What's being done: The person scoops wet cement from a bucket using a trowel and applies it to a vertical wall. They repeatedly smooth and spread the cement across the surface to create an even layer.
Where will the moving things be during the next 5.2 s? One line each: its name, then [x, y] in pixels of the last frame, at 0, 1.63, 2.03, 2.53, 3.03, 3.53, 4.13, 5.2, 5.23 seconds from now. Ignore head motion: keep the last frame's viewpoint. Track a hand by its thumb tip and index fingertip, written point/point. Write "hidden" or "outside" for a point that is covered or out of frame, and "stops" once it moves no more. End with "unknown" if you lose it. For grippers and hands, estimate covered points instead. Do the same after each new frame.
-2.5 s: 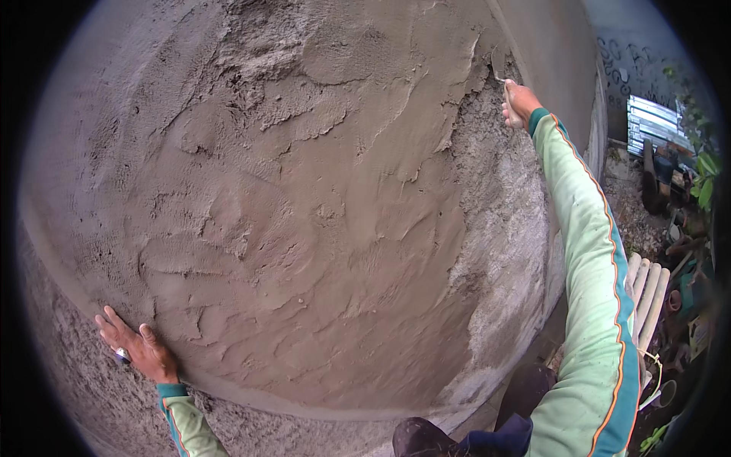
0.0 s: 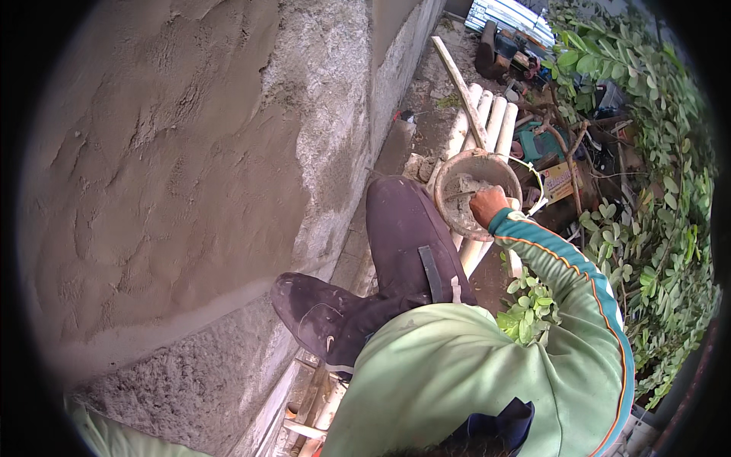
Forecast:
wooden-handled metal trowel: [461, 194] [481, 175] [575, 46] hidden [344, 66] hidden hidden hidden hidden
right hand: [478, 208]/[483, 212] [482, 180]/[476, 177] [569, 44]/[559, 23] unknown

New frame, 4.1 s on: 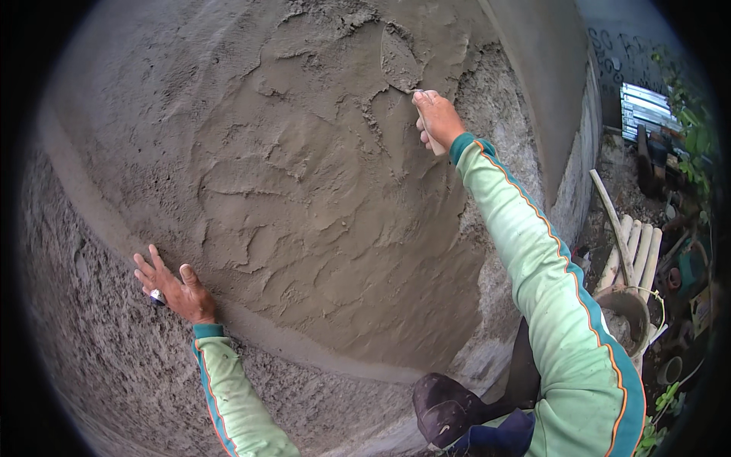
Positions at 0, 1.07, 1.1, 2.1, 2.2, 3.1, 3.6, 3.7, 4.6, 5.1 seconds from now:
wooden-handled metal trowel: [409, 90] outside outside [393, 37] [397, 38] [415, 79] [462, 89] [457, 104] [346, 168] [385, 102]
right hand: [417, 99]/[414, 107] [373, 0]/outside outside [398, 41]/[413, 44] [403, 38]/[413, 48] [423, 82]/[423, 98] [465, 97]/[472, 106] [461, 106]/[462, 121] [369, 173]/[383, 171] [401, 110]/[399, 131]

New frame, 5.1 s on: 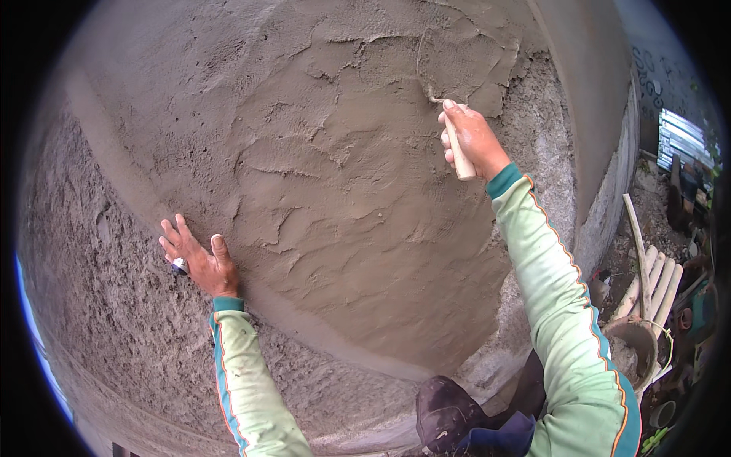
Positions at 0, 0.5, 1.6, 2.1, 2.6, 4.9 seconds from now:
wooden-handled metal trowel: [434, 98] [318, 138] [269, 96] [313, 208] [323, 22] [629, 367]
right hand: [450, 108]/[445, 129] [332, 154]/[351, 152] [293, 107]/[308, 86] [334, 199]/[347, 179] [332, 25]/[358, 18] [627, 386]/[629, 384]

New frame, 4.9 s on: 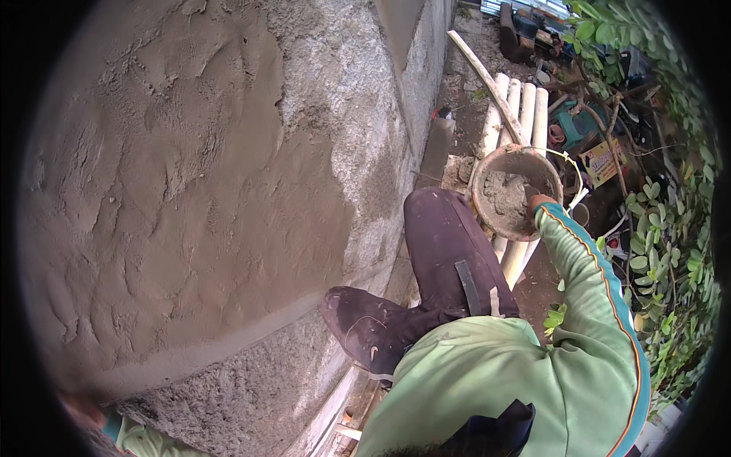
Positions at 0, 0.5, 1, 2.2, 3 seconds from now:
wooden-handled metal trowel: [527, 194] [511, 216] [513, 214] [348, 156] [317, 195]
right hand: [535, 213]/[536, 209] [508, 222]/[509, 227] [512, 221]/[511, 221] [350, 157]/[343, 168] [323, 191]/[318, 213]

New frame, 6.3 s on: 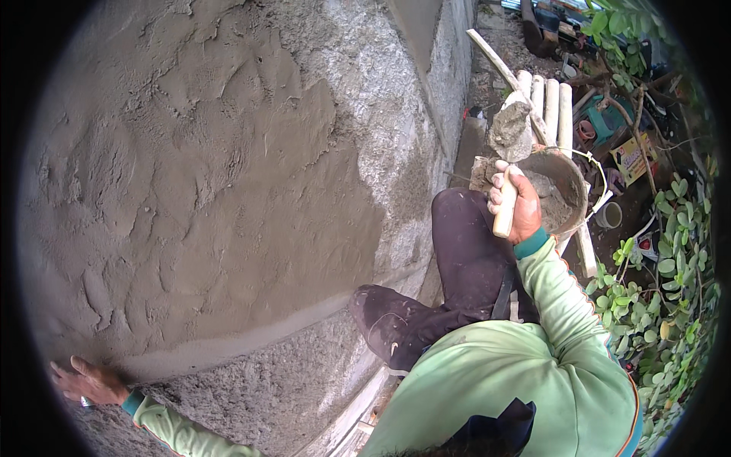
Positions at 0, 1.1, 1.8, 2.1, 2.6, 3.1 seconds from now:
wooden-handled metal trowel: [509, 160] [345, 146] [309, 214] [349, 155] [340, 143] [354, 183]
right hand: [509, 174]/[499, 165] [357, 152]/[349, 162] [320, 216]/[320, 230] [349, 162]/[356, 168] [347, 144]/[347, 164] [360, 186]/[363, 204]

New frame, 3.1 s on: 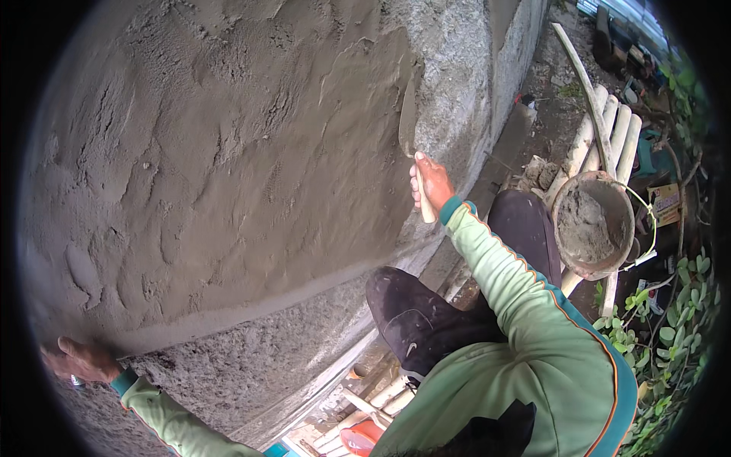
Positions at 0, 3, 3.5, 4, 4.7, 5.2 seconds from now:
wooden-handled metal trowel: [410, 153] [394, 174] [339, 198] [385, 174] [258, 186] [227, 247]
right hand: [417, 158]/[414, 179] [382, 183]/[388, 188] [334, 217]/[344, 220] [376, 186]/[389, 189] [257, 212]/[275, 212] [240, 269]/[263, 247]

